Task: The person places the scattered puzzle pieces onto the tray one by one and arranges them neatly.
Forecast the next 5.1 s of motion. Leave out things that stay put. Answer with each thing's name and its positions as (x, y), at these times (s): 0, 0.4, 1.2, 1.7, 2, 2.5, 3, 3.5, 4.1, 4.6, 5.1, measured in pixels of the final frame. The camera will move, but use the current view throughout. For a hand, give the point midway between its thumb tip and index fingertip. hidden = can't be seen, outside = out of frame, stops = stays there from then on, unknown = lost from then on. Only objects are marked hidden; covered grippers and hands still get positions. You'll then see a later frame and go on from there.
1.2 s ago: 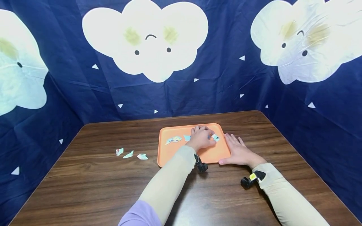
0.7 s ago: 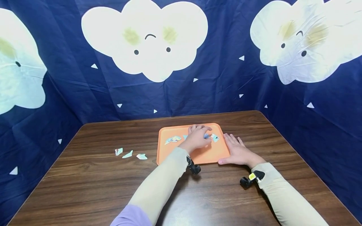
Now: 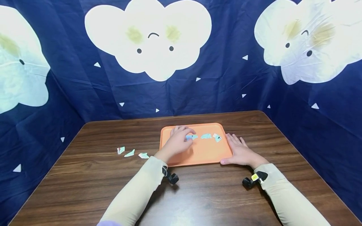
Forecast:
light blue puzzle piece: (144, 156) (144, 156) (144, 156) (144, 156) (144, 155) (152, 152) (161, 150) (170, 148) (176, 147) stops
left hand: (189, 137) (168, 139) (140, 154) (140, 156) (140, 156) (148, 153) (158, 151) (168, 150) (173, 148) stops

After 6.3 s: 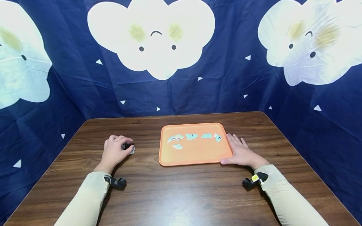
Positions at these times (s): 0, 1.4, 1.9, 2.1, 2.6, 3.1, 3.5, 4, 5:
light blue puzzle piece with red stripe: hidden (123, 147) (123, 146) (125, 145) (139, 139) (160, 138) (173, 140) (185, 142) (189, 146)
left hand: (127, 144) (118, 148) (117, 149) (117, 147) (132, 141) (154, 140) (169, 140) (179, 143) (183, 147)

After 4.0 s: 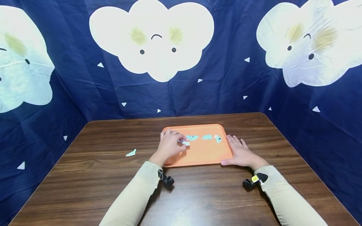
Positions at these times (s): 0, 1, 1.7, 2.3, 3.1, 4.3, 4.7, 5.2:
long narrow light blue puzzle piece: (132, 153) (132, 153) (132, 153) (132, 152) (133, 151) (152, 144) (165, 141) (185, 141)
left hand: (180, 144) (184, 148) (173, 139) (134, 144) (128, 153) (149, 145) (162, 142) (183, 143)

